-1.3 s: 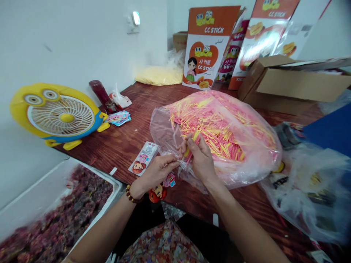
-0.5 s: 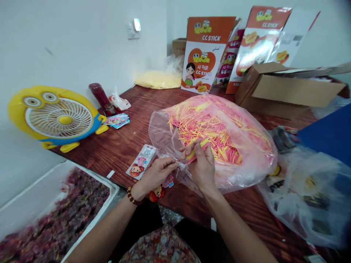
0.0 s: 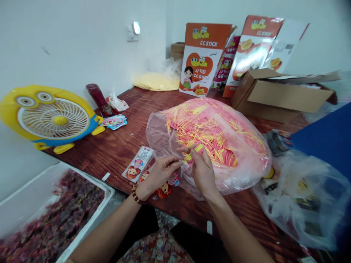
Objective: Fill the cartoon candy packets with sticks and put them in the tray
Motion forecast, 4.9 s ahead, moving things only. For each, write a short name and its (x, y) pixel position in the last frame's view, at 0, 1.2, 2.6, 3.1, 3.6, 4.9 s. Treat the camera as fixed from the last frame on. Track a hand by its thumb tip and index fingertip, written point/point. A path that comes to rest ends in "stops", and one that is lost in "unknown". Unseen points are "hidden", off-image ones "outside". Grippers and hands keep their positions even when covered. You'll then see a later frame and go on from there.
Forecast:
cartoon candy packet: (172, 180) (176, 164) (157, 175) (161, 174) (163, 172) (158, 177)
bunch of pink and yellow sticks: (192, 153) (177, 153) (160, 166) (164, 166) (165, 164) hidden
stack of filled candy packets: (148, 178) (148, 178) (148, 178) (148, 178) (159, 180) (151, 183)
left hand: (183, 162)/(182, 168) (177, 148)/(180, 149) (156, 169)/(157, 163) (157, 174)/(157, 163) (159, 173)/(157, 165) (156, 193)/(155, 168)
right hand: (189, 149)/(183, 150) (211, 140)/(210, 141) (163, 165)/(166, 172) (211, 148)/(211, 150) (168, 174)/(171, 177) (152, 187)/(161, 169)

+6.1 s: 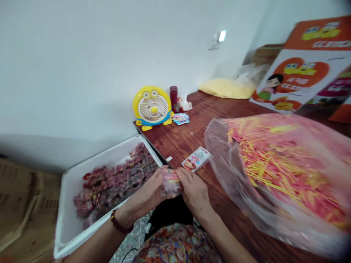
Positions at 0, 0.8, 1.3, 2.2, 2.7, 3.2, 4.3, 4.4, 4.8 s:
cartoon candy packet: (171, 183) (112, 158) hidden hidden hidden hidden hidden hidden hidden
stack of filled candy packets: (171, 185) (112, 157) (122, 156) hidden hidden (140, 140) hidden hidden hidden
cartoon candy packet: (196, 159) (196, 159) (196, 159) (196, 159) (196, 159) (196, 159) (201, 161) (200, 160) (218, 171)
left hand: (162, 175)/(169, 168) (112, 153)/(109, 154) (126, 153)/(122, 154) unknown
right hand: (179, 182)/(173, 171) (160, 165)/(159, 158) (158, 166)/(159, 159) (158, 166)/(158, 160) (158, 165)/(157, 160) (157, 163)/(157, 160) (211, 182)/(207, 179) (212, 183)/(207, 180) (239, 167)/(236, 163)

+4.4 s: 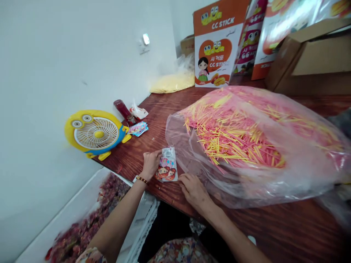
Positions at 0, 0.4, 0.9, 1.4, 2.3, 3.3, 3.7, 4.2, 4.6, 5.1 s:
cartoon candy packet: (167, 164) (172, 175) (194, 193) (195, 199) (197, 203) (183, 172) (179, 180) (188, 194) (190, 191) (194, 185)
bunch of pink and yellow sticks: hidden hidden hidden hidden (252, 148) (213, 163) (208, 174) (219, 162) (213, 164) (208, 163)
left hand: (161, 155)/(164, 155) (180, 163)/(179, 166) (202, 180)/(200, 187) (204, 185)/(203, 193) (204, 189)/(205, 196) (185, 158)/(187, 159) (179, 167)/(180, 168) (194, 179)/(195, 185) (195, 177)/(197, 181) (198, 170)/(200, 172)
right hand: (182, 184)/(177, 183) (191, 159)/(188, 156) (211, 177)/(213, 184) (246, 153)/(246, 154) (247, 146)/(247, 152) (205, 168)/(205, 170) (203, 176)/(201, 179) (217, 159)/(216, 157) (210, 161)/(209, 158) (205, 163)/(200, 151)

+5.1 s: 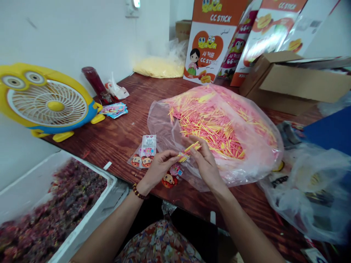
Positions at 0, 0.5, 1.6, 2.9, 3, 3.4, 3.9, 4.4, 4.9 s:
cartoon candy packet: (174, 172) (179, 158) (171, 173) stops
bunch of pink and yellow sticks: (189, 151) (183, 150) (177, 165) (177, 165) (177, 165) (177, 165) (177, 165) hidden hidden
cartoon candy packet: (148, 151) (148, 151) (148, 151) (151, 151) (151, 150) (150, 148) (148, 152) (143, 150) (137, 152)
bunch of pink and yellow sticks: hidden hidden hidden hidden hidden (235, 144) (236, 137) (172, 147) (168, 151)
left hand: (181, 157)/(181, 159) (177, 150)/(181, 150) (159, 149)/(159, 143) (148, 145)/(144, 139) (147, 144)/(144, 139) (144, 142)/(143, 138) (141, 140)/(142, 139) (143, 141)/(143, 141) (141, 142)/(140, 141)
right hand: (189, 150)/(186, 138) (193, 152)/(191, 154) (238, 148)/(232, 150) (227, 153)/(225, 155) (228, 151)/(227, 154) (230, 142)/(237, 148) (229, 135)/(227, 136) (168, 149)/(167, 150) (165, 151)/(164, 153)

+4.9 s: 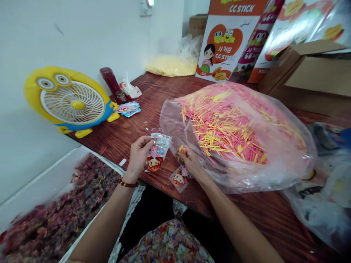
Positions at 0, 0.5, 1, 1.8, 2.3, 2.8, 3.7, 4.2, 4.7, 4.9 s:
cartoon candy packet: (157, 153) (164, 169) (172, 178) (187, 173) (188, 169) (184, 167) (183, 161) (191, 171) (193, 173) (194, 173)
bunch of pink and yellow sticks: (182, 151) (190, 148) (186, 152) (203, 148) (195, 151) (191, 150) (190, 148) (193, 153) (193, 163) (191, 164)
left hand: (156, 141)/(154, 141) (171, 154)/(168, 156) (181, 162)/(178, 167) (186, 160)/(187, 163) (189, 152)/(191, 155) (187, 148)/(190, 149) (183, 143)/(187, 146) (194, 158)/(192, 156) (187, 166)/(188, 159) (186, 168)/(188, 159)
right hand: (179, 152)/(178, 153) (186, 146)/(184, 145) (185, 153)/(188, 159) (199, 145)/(196, 144) (204, 140)/(192, 137) (206, 135)/(192, 132) (224, 124)/(219, 128) (201, 147)/(204, 154) (206, 162)/(206, 167) (231, 151)/(227, 155)

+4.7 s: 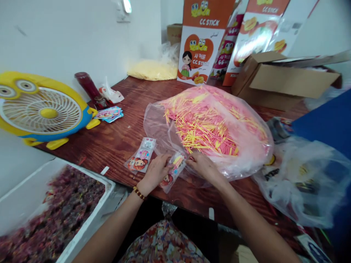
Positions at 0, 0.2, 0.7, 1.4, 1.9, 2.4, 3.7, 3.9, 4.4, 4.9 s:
cartoon candy packet: (143, 154) (143, 154) (143, 154) (144, 154) (143, 152) (140, 153) (161, 183) (162, 182) (162, 181) (166, 179)
bunch of pink and yellow sticks: hidden hidden hidden hidden (223, 143) (225, 142) (179, 157) (179, 157) (184, 154) (193, 147)
left hand: (171, 165)/(172, 159) (171, 168)/(172, 159) (148, 149)/(145, 143) (147, 146)/(140, 142) (141, 143)/(137, 139) (136, 139)/(136, 138) (172, 165)/(169, 170) (172, 165)/(170, 171) (172, 163)/(169, 172) (175, 161)/(176, 167)
right hand: (188, 160)/(189, 164) (209, 147)/(206, 151) (230, 147)/(230, 148) (220, 143)/(223, 144) (223, 143)/(221, 144) (223, 136)/(225, 140) (184, 162)/(179, 163) (182, 161)/(180, 164) (184, 157)/(184, 160) (192, 142)/(191, 140)

